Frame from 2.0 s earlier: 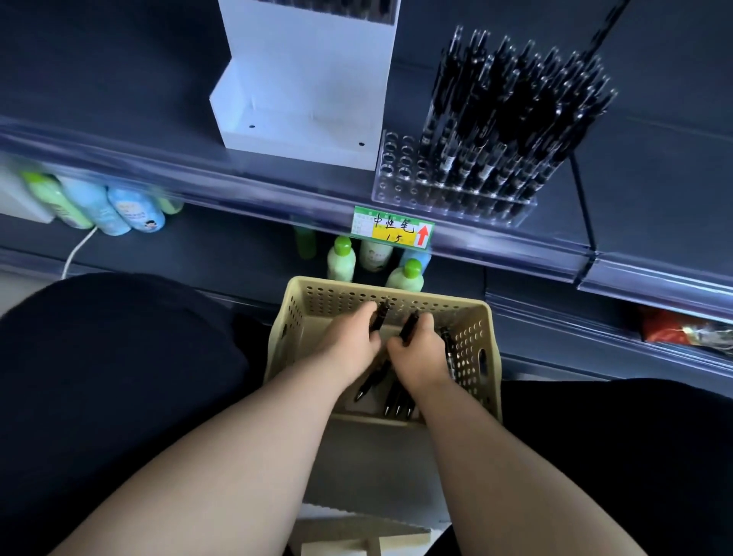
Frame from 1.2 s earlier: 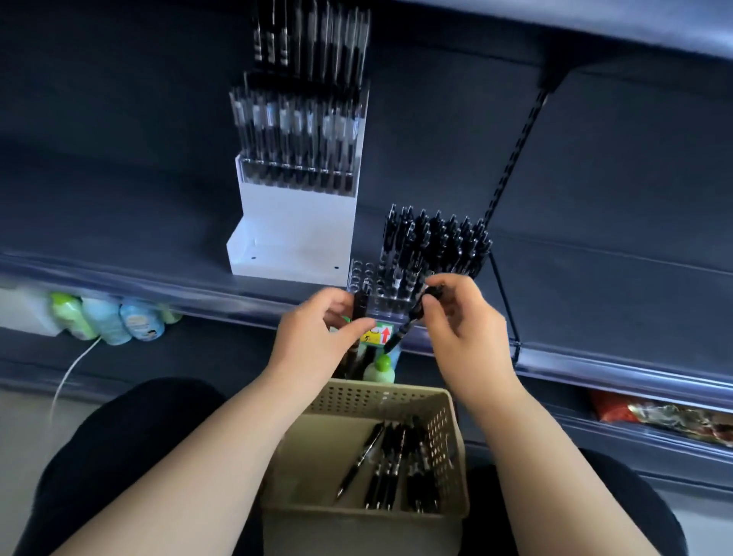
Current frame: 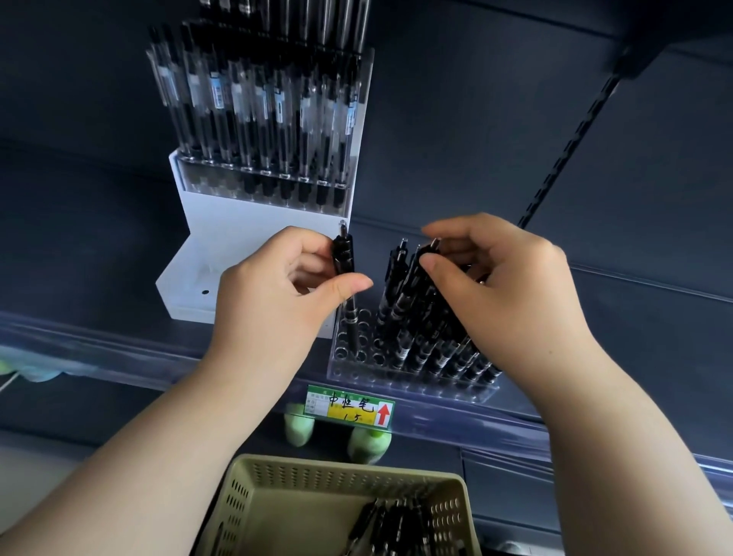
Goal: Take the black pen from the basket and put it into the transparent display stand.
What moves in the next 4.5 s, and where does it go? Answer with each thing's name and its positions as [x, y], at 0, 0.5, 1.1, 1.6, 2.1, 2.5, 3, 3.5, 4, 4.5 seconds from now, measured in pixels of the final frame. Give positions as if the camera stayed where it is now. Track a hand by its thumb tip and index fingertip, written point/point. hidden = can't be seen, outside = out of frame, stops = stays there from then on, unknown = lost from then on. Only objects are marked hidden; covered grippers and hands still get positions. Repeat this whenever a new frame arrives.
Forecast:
black pen: [347, 287] [347, 283] [371, 288] [394, 317] hidden hidden hidden hidden hidden hidden
black pen: [412, 282] [403, 294] hidden hidden hidden hidden hidden hidden hidden hidden
black pen: [359, 528] [359, 528] [359, 528] [359, 528] [359, 528] [359, 528] [359, 528] [359, 528] [358, 529] [356, 545]
left hand: [371, 277]/[343, 256] [374, 278]/[346, 259] [403, 296]/[377, 262] [420, 333]/[394, 306] [401, 344]/[371, 328] [352, 396]/[347, 385] [327, 546]/[336, 515] [325, 538]/[336, 522] [347, 538]/[348, 523] outside/[334, 541]
right hand: [423, 257]/[417, 229] [410, 268]/[406, 241] [405, 274]/[392, 263] [424, 265]/[401, 250] [440, 280]/[420, 269] [403, 437]/[386, 427] outside outside [378, 543]/[384, 541] outside

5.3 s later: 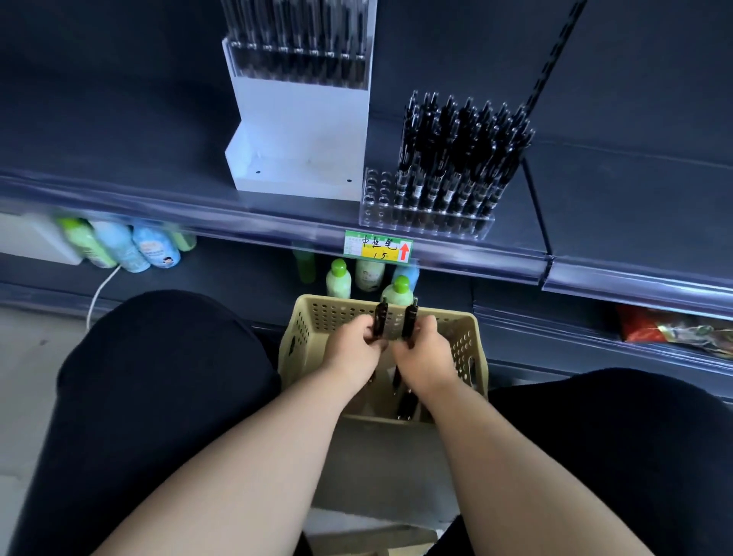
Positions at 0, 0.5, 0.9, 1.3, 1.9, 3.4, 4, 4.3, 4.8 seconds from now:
black pen: [379, 324] [379, 278] [373, 170] [366, 97] [339, 95] [394, 118] [391, 142] stops
black pen: [404, 342] [412, 289] [414, 198] [391, 76] [373, 83] [393, 69] hidden hidden hidden
left hand: [386, 337]/[383, 330] [387, 274]/[381, 267] [380, 165]/[371, 150] [370, 81]/[362, 69] [342, 80]/[343, 70] [396, 120]/[392, 111] [392, 158]/[387, 152] [374, 168]/[374, 158] [374, 331]/[381, 323]
right hand: [396, 337]/[409, 327] [405, 272]/[417, 256] [420, 163]/[430, 174] [408, 53]/[415, 35] [385, 53]/[382, 44] [405, 73]/[388, 80] [411, 71]/[397, 74] [416, 121]/[399, 116] [445, 339]/[433, 334]

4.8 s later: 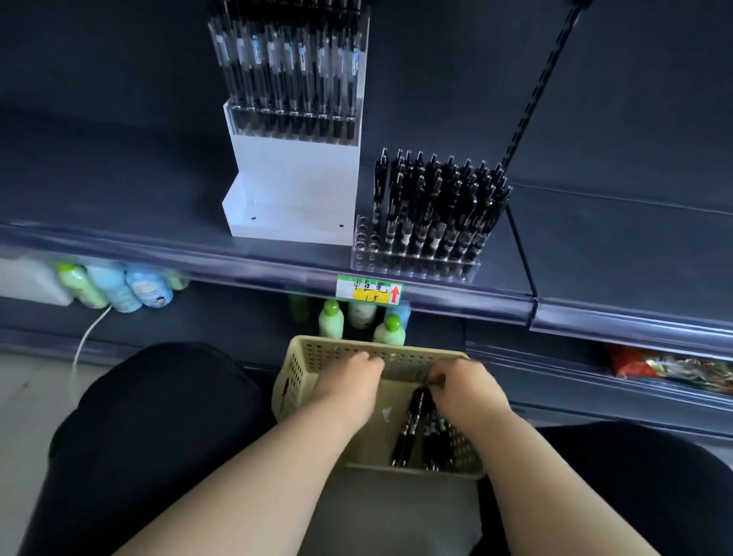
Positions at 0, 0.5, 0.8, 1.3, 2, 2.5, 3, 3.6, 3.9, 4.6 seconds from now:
black pen: [407, 426] [407, 426] [406, 421] [382, 401] [382, 355] [355, 230] [337, 149] [353, 166] [354, 168] [384, 203]
black pen: hidden hidden [427, 411] [417, 399] [410, 367] [409, 259] [383, 169] [382, 186] hidden hidden
left hand: [367, 375]/[374, 367] [396, 415]/[399, 414] [411, 416]/[409, 421] [380, 408]/[379, 401] [384, 343]/[375, 330] [359, 220]/[359, 211] [346, 154]/[344, 146] [358, 166]/[349, 162] [359, 169]/[352, 163] [388, 211]/[381, 198]
right hand: [437, 383]/[425, 378] [436, 401]/[431, 402] [425, 410]/[429, 412] [408, 406]/[419, 396] [410, 348]/[418, 330] [422, 239]/[426, 220] [384, 153]/[384, 133] [389, 166]/[383, 152] [385, 168]/[373, 165] [399, 161]/[384, 151]

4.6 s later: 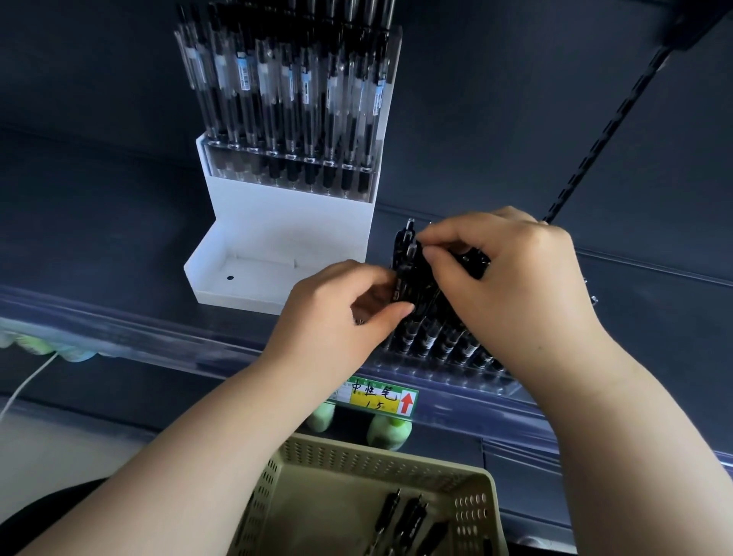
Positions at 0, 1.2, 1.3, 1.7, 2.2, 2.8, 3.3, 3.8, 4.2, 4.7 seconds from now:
black pen: [384, 523] [384, 523] [384, 523] [384, 523] [383, 523] [377, 504] [365, 482] [319, 304] [334, 237] [342, 232]
black pen: [403, 526] [403, 526] [403, 526] [403, 526] [403, 520] [391, 506] [391, 488] [417, 285] [391, 228] [382, 252]
left hand: [407, 306]/[398, 287] [378, 467]/[383, 432] [368, 501]/[378, 463] [359, 521]/[371, 496] [376, 509]/[384, 497] [382, 500]/[382, 488] [375, 482]/[368, 453] [318, 293]/[300, 272] [329, 213]/[319, 186] [335, 209]/[325, 181]
right hand: [432, 248]/[412, 233] [444, 503]/[428, 490] [444, 526]/[426, 516] [424, 548]/[410, 530] [423, 515]/[427, 514] [383, 502]/[397, 503] [388, 488]/[390, 470] [452, 259]/[459, 228] [397, 177]/[394, 160] [392, 208]/[385, 207]

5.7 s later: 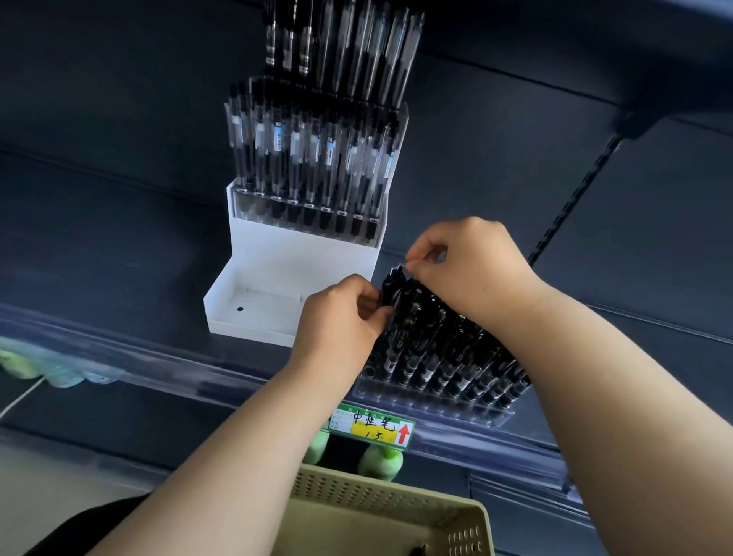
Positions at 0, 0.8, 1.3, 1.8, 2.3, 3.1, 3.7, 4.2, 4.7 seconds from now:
black pen: outside outside outside outside outside outside [387, 540] [348, 444] [329, 346]
black pen: outside outside outside outside outside outside outside outside [409, 361]
left hand: [390, 306]/[380, 300] [372, 321]/[367, 304] [387, 491]/[394, 465] outside [386, 555]/[391, 538] [385, 553]/[388, 541] [399, 518]/[395, 492] [364, 427]/[356, 415] [336, 308]/[328, 293]
right hand: [413, 258]/[406, 266] [405, 300]/[393, 303] [427, 522]/[416, 523] outside outside [384, 543]/[386, 547] [420, 513]/[421, 491] [462, 523]/[460, 492] [450, 266]/[443, 240]

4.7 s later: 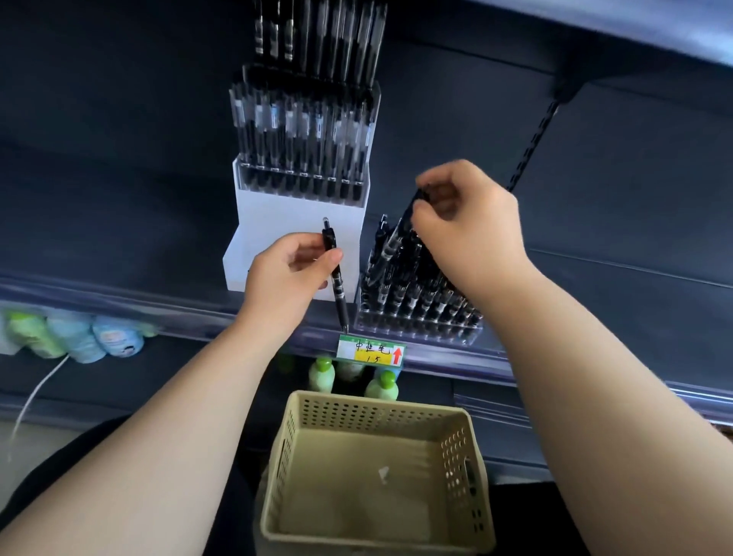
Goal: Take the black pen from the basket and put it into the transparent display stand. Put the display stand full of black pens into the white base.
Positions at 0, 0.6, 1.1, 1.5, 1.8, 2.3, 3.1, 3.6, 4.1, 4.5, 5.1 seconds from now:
black pen: [336, 274] [325, 256] [342, 247] [362, 252] [375, 263] [374, 272] hidden hidden hidden hidden hidden
black pen: [395, 240] [374, 250] [371, 263] hidden hidden hidden hidden hidden hidden hidden hidden
transparent pen display stand: [424, 292] [424, 292] [424, 292] [424, 292] [424, 292] [424, 292] [424, 292] [433, 285] [456, 266] [453, 248] [317, 198]
left hand: [338, 248]/[331, 235] [318, 226]/[312, 220] [341, 224]/[338, 211] [366, 232]/[362, 217] [382, 253]/[382, 240] [379, 270]/[370, 261] [379, 316]/[345, 302] [388, 320]/[345, 311] [402, 302]/[360, 293] [386, 288]/[344, 292] [273, 247]/[242, 257]
right hand: [420, 201]/[414, 182] [384, 226]/[381, 206] [369, 232]/[373, 222] [375, 224]/[374, 212] [392, 219]/[379, 211] [403, 220]/[394, 210] [483, 334]/[494, 322] [444, 332]/[477, 333] [468, 322]/[504, 335] [468, 320]/[498, 329] [355, 251]/[394, 260]

